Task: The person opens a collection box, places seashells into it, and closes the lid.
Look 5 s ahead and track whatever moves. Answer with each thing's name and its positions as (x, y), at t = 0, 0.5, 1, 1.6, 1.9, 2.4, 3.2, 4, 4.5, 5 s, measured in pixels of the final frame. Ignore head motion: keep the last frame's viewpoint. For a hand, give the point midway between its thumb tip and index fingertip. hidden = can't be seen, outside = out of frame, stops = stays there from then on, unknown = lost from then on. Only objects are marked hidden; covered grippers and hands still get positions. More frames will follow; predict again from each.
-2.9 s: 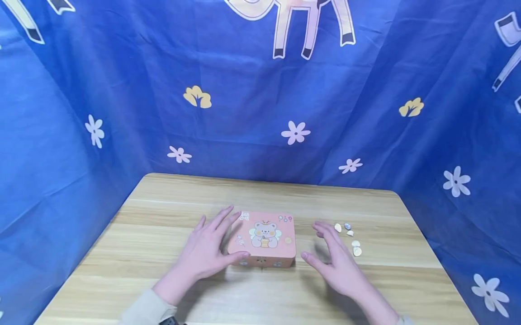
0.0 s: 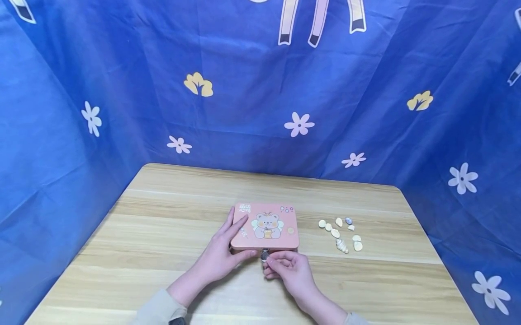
pink tin box with hinged lid: (265, 230) (264, 231) (265, 230) (266, 230) (266, 229) (266, 229) (266, 229) (266, 227) (266, 221) (266, 215)
right hand: (253, 262) (249, 261) (248, 260) (250, 252) (251, 247) (257, 240) (283, 222) (280, 211) (279, 203) (278, 199)

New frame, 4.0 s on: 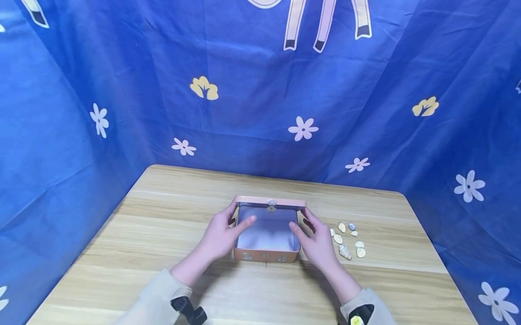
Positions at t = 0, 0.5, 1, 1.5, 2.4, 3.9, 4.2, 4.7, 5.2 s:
pink tin box with hinged lid: (268, 229) (268, 224) (268, 218) (268, 216) (268, 215) (267, 218) stops
left hand: (231, 206) (231, 200) (232, 197) (233, 194) (235, 192) (234, 194) (235, 194) (232, 193) (230, 202)
right hand: (282, 214) (282, 206) (281, 202) (278, 199) (278, 198) (276, 200) (276, 201) (278, 203) (286, 206)

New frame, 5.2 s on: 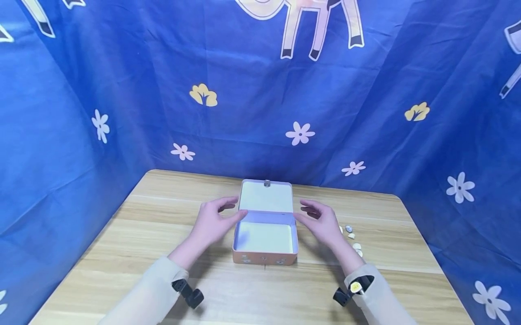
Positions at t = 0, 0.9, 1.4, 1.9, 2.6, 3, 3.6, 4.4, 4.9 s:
ridged spiral conch shell: (342, 253) (342, 253) (342, 253) (342, 253) (342, 251) (342, 252) (338, 246) (325, 230) (308, 221)
left hand: (229, 205) (231, 236) stops
right hand: (284, 208) (308, 230) (322, 235) (329, 240) (327, 251) (326, 253) (321, 247) (308, 232) (291, 222)

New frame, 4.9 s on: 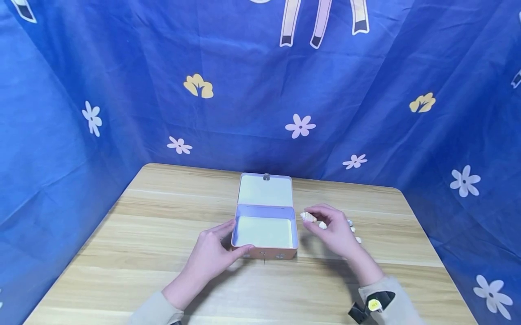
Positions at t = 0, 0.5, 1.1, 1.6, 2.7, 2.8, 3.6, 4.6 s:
ridged spiral conch shell: (309, 218) (289, 216) (269, 218) (261, 222) (262, 241) stops
right hand: (291, 218) (270, 217) (251, 220) (242, 224) (287, 212) (293, 213) (321, 229) (320, 238)

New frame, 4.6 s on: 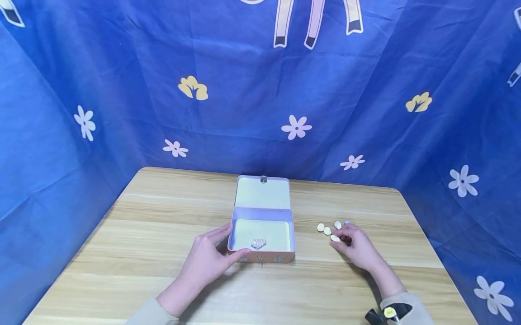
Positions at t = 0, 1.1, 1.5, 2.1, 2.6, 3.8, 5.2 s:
oval cream seashell: (335, 238) (329, 223) (316, 218) (291, 217) (269, 218) (257, 233) (257, 233)
right hand: (318, 240) (310, 225) (297, 221) (272, 219) (251, 222) (249, 223) (312, 233)

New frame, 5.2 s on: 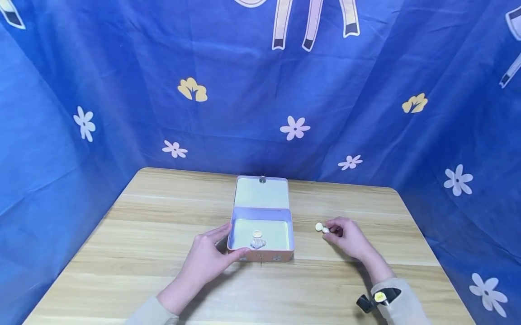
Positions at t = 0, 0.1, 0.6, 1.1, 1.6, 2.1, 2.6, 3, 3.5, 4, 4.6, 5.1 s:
small round white seashell: (326, 230) (326, 230) (327, 231) (326, 223) (316, 218) (293, 215) (269, 218) (259, 223) stops
right hand: (311, 233) (311, 233) (310, 232) (309, 226) (298, 220) (275, 218) (250, 222) (241, 227) (240, 226) (269, 216) (298, 221) (305, 227)

